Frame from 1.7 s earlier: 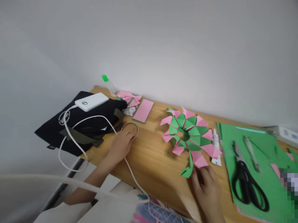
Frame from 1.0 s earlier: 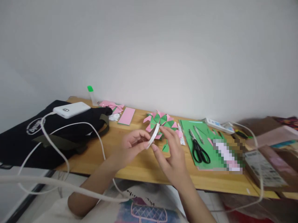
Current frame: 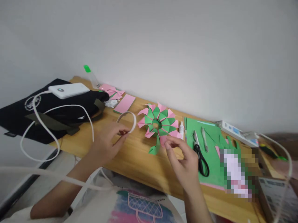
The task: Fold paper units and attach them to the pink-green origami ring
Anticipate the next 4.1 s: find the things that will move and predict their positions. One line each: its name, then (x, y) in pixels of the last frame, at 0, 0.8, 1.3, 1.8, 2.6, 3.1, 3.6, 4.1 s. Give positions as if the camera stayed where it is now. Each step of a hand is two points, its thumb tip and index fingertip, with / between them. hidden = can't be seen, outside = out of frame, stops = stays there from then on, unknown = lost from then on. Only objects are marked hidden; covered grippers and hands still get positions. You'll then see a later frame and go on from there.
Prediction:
thin tape roll: (127, 123) (118, 122) stops
pink-green origami ring: (158, 123) (158, 123) (158, 124) (163, 132) (172, 117) stops
left hand: (127, 133)/(128, 132) (120, 127)/(121, 131) (146, 123)/(138, 129) (153, 133)/(148, 138) (146, 112)/(145, 112) (123, 115)/(124, 108) (122, 114)/(124, 109) (120, 114)/(124, 109)
right hand: (169, 145)/(167, 140) (176, 118)/(180, 121) (175, 123)/(175, 125) (177, 132)/(178, 131) (183, 117)/(187, 116) (138, 114)/(135, 114) (124, 113)/(130, 105) (121, 114)/(130, 104)

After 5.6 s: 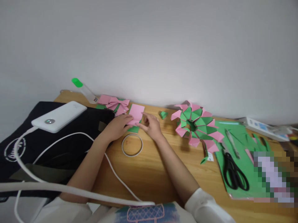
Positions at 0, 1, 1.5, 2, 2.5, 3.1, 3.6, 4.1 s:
green paper sheet: hidden hidden hidden (132, 124) (133, 123) (151, 135) (160, 145) (158, 149)
left hand: (132, 125)/(134, 120) (130, 131)/(133, 119) (128, 129)/(133, 119) (126, 120)/(131, 116) (127, 119)/(131, 117) (128, 122)/(135, 119) (127, 127)/(131, 123) (146, 109)/(134, 108)
right hand: (136, 124)/(140, 114) (136, 128)/(138, 114) (135, 128)/(136, 115) (134, 128)/(136, 116) (134, 125)/(138, 114) (154, 139)/(155, 138) (166, 155)/(164, 151) (168, 159)/(165, 154)

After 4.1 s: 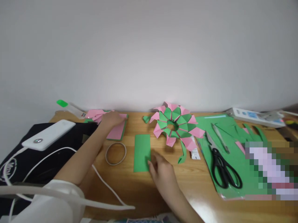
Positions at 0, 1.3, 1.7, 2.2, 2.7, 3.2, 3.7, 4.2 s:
stack of pink and green paper: (117, 127) (118, 127) (118, 127) (118, 126) (118, 125) (118, 125) (118, 124) (122, 117)
left hand: (129, 116)/(119, 117) (128, 119)/(122, 113) (125, 118)/(124, 114) (123, 116)/(122, 112) (123, 115)/(123, 112) (119, 114)/(122, 112) (116, 115)/(121, 113) (119, 117)/(122, 109)
right hand: (150, 162)/(149, 158) (118, 136)/(123, 129) (120, 137)/(122, 128) (119, 138)/(125, 124) (120, 136)/(125, 124) (118, 135)/(125, 123) (120, 128)/(125, 117) (125, 123)/(122, 116)

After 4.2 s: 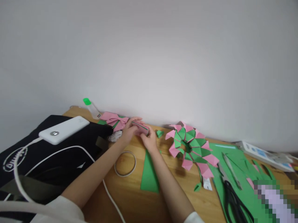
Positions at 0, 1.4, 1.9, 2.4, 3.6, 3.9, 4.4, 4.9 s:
stack of pink and green paper: (140, 128) (140, 124) (137, 127) (136, 125) (130, 132) stops
small folded green paper unit: (159, 133) (159, 133) (159, 133) (159, 133) (159, 133) (159, 133) (155, 134) (150, 135)
left hand: (138, 127)/(141, 119) (134, 114)/(138, 116) (152, 131)/(132, 111) (148, 127)/(133, 119) (124, 135)/(131, 133) (124, 135)/(131, 133) (128, 132)/(132, 133) (129, 134)/(132, 134)

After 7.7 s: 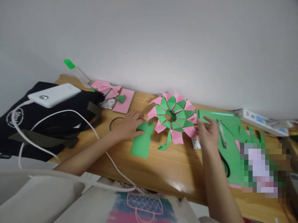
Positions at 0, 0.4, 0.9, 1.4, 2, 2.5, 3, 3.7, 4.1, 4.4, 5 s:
green paper sheet: (142, 139) (138, 162) (138, 159) (152, 148) (149, 149) (159, 139) (161, 169) (169, 171) (169, 170) (167, 159) (171, 129)
green paper sheet: hidden hidden hidden (138, 158) (136, 151) (135, 141) (126, 135) (136, 103) (136, 105) (139, 108) (141, 102)
left hand: (143, 134)/(146, 125) (137, 150)/(140, 141) (136, 153)/(138, 142) (139, 155)/(138, 155) (136, 142)/(136, 147) (134, 139)/(135, 135) (124, 139)/(125, 135) (139, 96)/(136, 92) (139, 99)/(136, 95) (143, 101)/(140, 97) (180, 123)/(177, 117)
right hand: (198, 120)/(203, 117) (143, 172)/(138, 157) (140, 159)/(146, 141) (150, 154)/(158, 159) (156, 152)/(157, 160) (158, 146)/(160, 147) (163, 176)/(159, 167) (174, 169)/(174, 159) (175, 168)/(176, 157) (174, 161)/(170, 157) (176, 117)/(174, 109)

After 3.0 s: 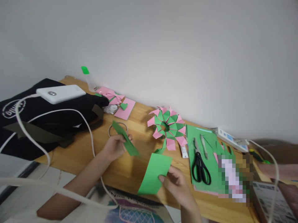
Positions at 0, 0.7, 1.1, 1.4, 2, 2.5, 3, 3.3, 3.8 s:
green paper sheet: (155, 174) (164, 174) (166, 171) (164, 163) (169, 134) (171, 121) (173, 120) stops
green paper sheet: (125, 139) (135, 112) (134, 114) (137, 116) (140, 111) stops
left hand: (126, 141)/(126, 137) (139, 106)/(136, 103) (139, 109)/(136, 105) (142, 111)/(140, 107) (177, 128)/(173, 125) (172, 117)/(173, 114) (174, 118)/(173, 115) (174, 118)/(174, 116) (173, 119)/(171, 119)
right hand: (158, 176)/(154, 169) (168, 171)/(168, 162) (169, 168)/(170, 159) (169, 162)/(165, 159) (174, 123)/(172, 118) (178, 118)/(176, 124) (182, 117)/(180, 119) (183, 117)/(181, 120) (185, 119)/(183, 121)

